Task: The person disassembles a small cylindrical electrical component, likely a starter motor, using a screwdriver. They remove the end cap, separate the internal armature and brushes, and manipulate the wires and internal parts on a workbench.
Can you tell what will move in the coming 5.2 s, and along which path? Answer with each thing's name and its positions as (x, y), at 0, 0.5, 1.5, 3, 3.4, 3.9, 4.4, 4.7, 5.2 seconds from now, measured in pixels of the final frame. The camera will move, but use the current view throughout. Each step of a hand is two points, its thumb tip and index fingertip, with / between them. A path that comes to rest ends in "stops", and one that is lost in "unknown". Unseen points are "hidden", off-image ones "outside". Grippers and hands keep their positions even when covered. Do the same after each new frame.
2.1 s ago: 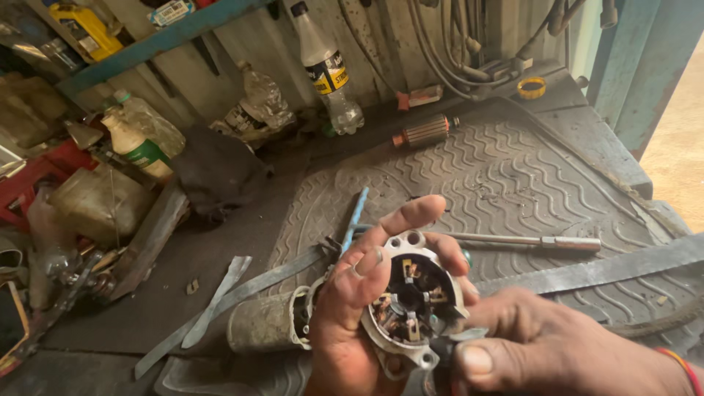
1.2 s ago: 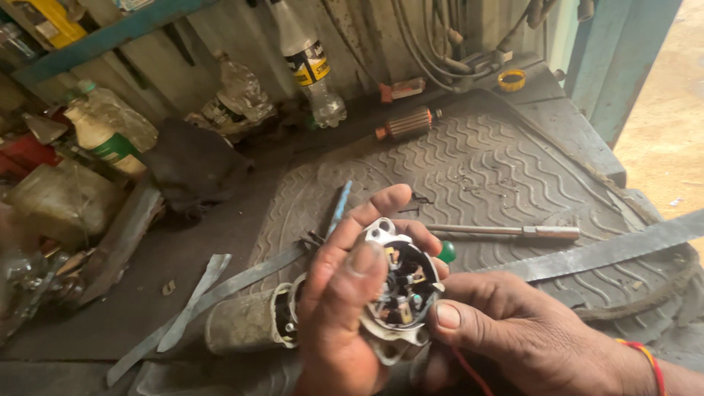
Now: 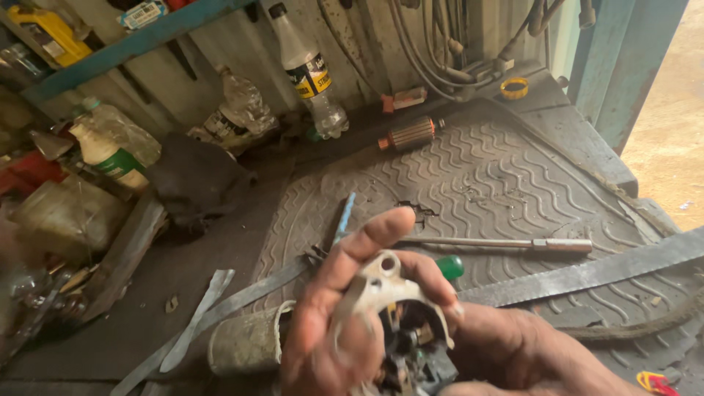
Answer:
metal motor end cap with brushes and red wire: (403, 332) (410, 330) (396, 331) (352, 288) (357, 289) (369, 293) (363, 290) (374, 295) (402, 316)
left hand: (357, 313)/(403, 219) (376, 321)/(410, 221) (351, 283)/(406, 218) (299, 248)/(336, 221) (308, 242)/(356, 235) (328, 242)/(379, 241) (316, 243)/(360, 229) (330, 258)/(350, 221) (382, 298)/(386, 237)
right hand: (445, 388)/(387, 337) (449, 385)/(390, 359) (446, 392)/(393, 355) (449, 371)/(437, 334) (444, 319)/(426, 318) (445, 318)/(444, 331) (437, 317)/(444, 330) (445, 325)/(443, 316) (442, 383)/(442, 322)

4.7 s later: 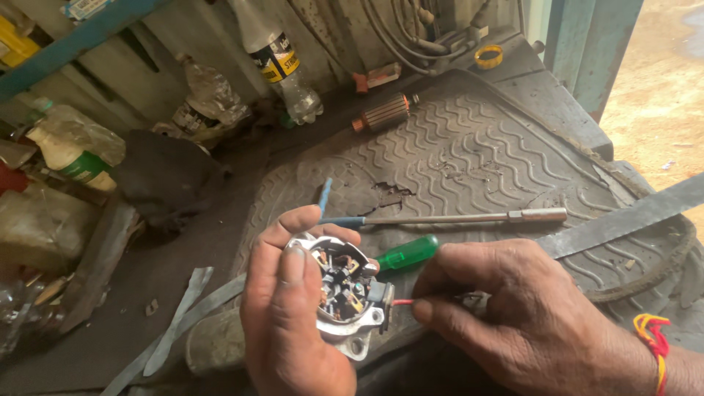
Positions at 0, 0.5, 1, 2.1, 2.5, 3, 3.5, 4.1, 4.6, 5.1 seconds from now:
metal motor end cap with brushes and red wire: (343, 289) (370, 310) (357, 314) (357, 308) (362, 307) (350, 304) (335, 309) (340, 311) (346, 303) (371, 307)
wide gray hacksaw blade: (574, 239) (574, 239) (574, 239) (574, 239) (574, 239) (574, 239) (574, 239) (560, 247) (556, 265) (552, 290)
left hand: (289, 256)/(314, 214) (336, 297)/(350, 227) (301, 293)/(340, 224) (308, 268)/(337, 229) (310, 276)/(345, 232) (296, 264)/(332, 225) (289, 262)/(313, 242) (292, 278)/(322, 240) (306, 275)/(323, 235) (325, 268)/(352, 242)
right hand: (420, 313)/(419, 303) (418, 374)/(416, 310) (413, 361)/(387, 337) (409, 371)/(388, 304) (413, 381)/(403, 310) (399, 363)/(370, 296) (393, 359)/(364, 302) (515, 286)/(493, 242) (535, 266)/(528, 236) (516, 313)/(507, 286)

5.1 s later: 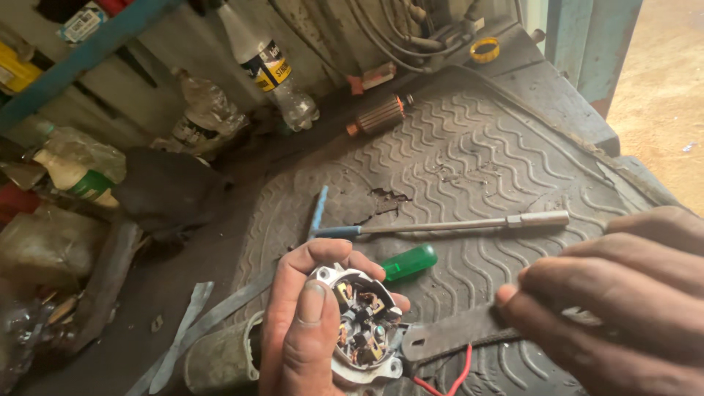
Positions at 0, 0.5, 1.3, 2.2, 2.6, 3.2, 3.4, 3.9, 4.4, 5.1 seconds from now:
metal motor end cap with brushes and red wire: (361, 324) (376, 322) (288, 346) (376, 321) (388, 314) (407, 324) (419, 333) (430, 339) (438, 374) (434, 383)
wide gray hacksaw blade: (550, 308) (547, 299) (642, 243) (587, 252) stops
green-handled screwdriver: (405, 264) (405, 264) (405, 264) (429, 266) outside outside outside outside outside (700, 384)
left hand: (308, 288)/(344, 254) (325, 264)/(366, 252) (178, 327)/(290, 265) (337, 274)/(378, 245) (348, 277)/(379, 244) (378, 284)/(408, 248) (392, 292)/(423, 257) (408, 298)/(414, 271) (416, 333)/(419, 308) (392, 346)/(411, 317)
right hand: (515, 329)/(503, 303) (519, 334)/(501, 300) (522, 356)/(481, 316) (428, 291)/(423, 257) (591, 188)/(571, 158) (701, 370)/(674, 331) (703, 360)/(682, 326) (641, 369)/(630, 372) (619, 379)/(624, 383) (577, 377)/(553, 357)

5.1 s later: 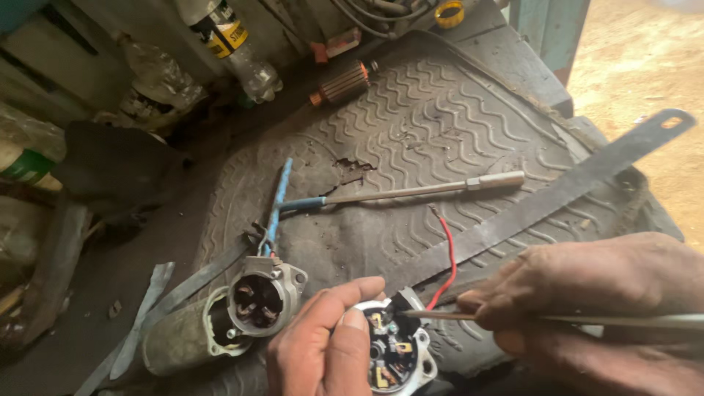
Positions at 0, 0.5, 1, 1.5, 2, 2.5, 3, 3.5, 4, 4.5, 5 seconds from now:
metal motor end cap with brushes and red wire: (389, 348) (404, 344) (394, 345) (406, 345) (412, 343) stops
green-handled screwdriver: (616, 321) (587, 325) (585, 286) (477, 330) (494, 317) (498, 321) (553, 308) (563, 291) (569, 319) (537, 320) (498, 338)
left hand: (348, 316)/(368, 287) (358, 325)/(376, 292) (346, 327)/(369, 301) (356, 328)/(378, 308) (370, 330)/(382, 303) (373, 330)/(379, 299) (372, 328)/(385, 306) (371, 323)/(388, 310) (367, 324)/(389, 315) (368, 321)/(391, 308) (373, 321)/(390, 307)
right hand: (517, 329)/(496, 313) (506, 343)/(499, 328) (515, 323)/(494, 312) (529, 327)/(499, 313) (558, 327)/(522, 314) (544, 319)/(515, 312) (531, 314)/(519, 316) (577, 311)/(547, 298) (554, 343)/(527, 336) (552, 345)/(527, 337) (551, 355)/(526, 347)

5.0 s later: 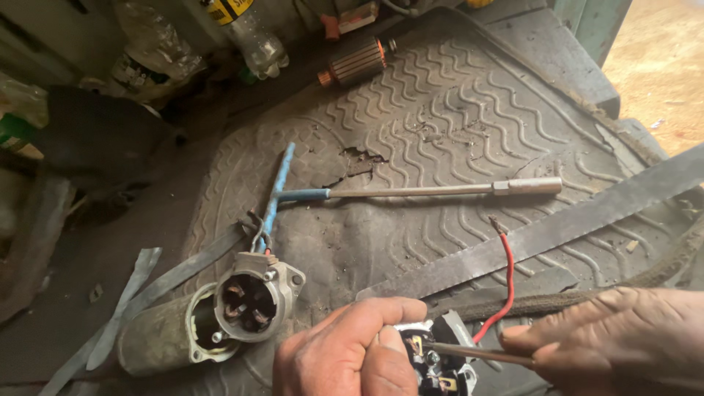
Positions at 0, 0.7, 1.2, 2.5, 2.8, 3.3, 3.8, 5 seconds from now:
metal motor end cap with brushes and red wire: (429, 359) (433, 365) (420, 366) (416, 359) (402, 356) (415, 360) (406, 356) (395, 351)
green-handled screwdriver: (526, 361) (529, 372) (612, 344) (561, 365) (525, 366) (570, 337) (695, 315) (492, 95)
left hand: (387, 334)/(405, 317) (386, 336)/(410, 320) (371, 327)/(396, 319) (382, 324)/(396, 307) (380, 291)/(382, 282) (381, 293)/(388, 294) (369, 288)/(393, 289) (360, 281)/(370, 291)
right hand: (581, 381)/(552, 369) (583, 384)/(553, 366) (589, 384)/(557, 363) (599, 378)/(565, 351) (605, 378)/(571, 351) (628, 372)/(590, 343) (676, 342)/(642, 310) (473, 112)/(466, 101)

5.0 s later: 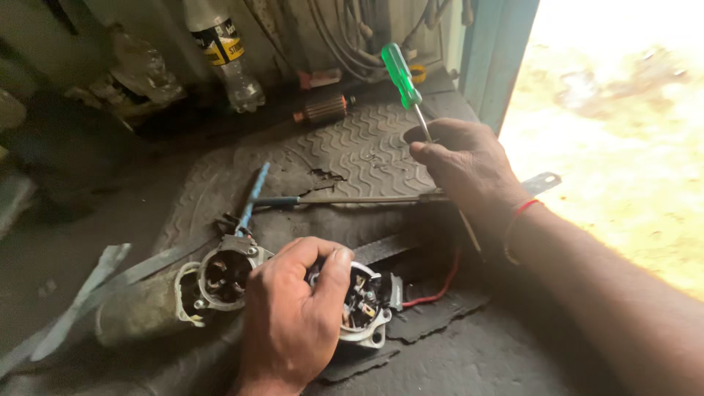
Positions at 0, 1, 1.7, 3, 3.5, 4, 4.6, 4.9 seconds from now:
metal motor end cap with brushes and red wire: (361, 303) (345, 288) (303, 249) (323, 242) (346, 250) (433, 285) (428, 278) (427, 280)
green-handled screwdriver: (429, 141) (396, 180) (355, 212) stops
left hand: (341, 249)/(344, 263) (333, 276)/(351, 259) (253, 228)/(294, 226) (342, 255)/(323, 203) (369, 246)/(354, 222) (444, 287)/(442, 257) (449, 278)/(446, 256) (448, 275)/(442, 245)
right hand: (417, 149)/(412, 143) (398, 176)/(397, 165) (340, 251)/(322, 202) (352, 206)/(348, 204) (362, 216)/(369, 210) (492, 277)/(475, 271) (469, 283)/(482, 280) (473, 276)/(475, 282)

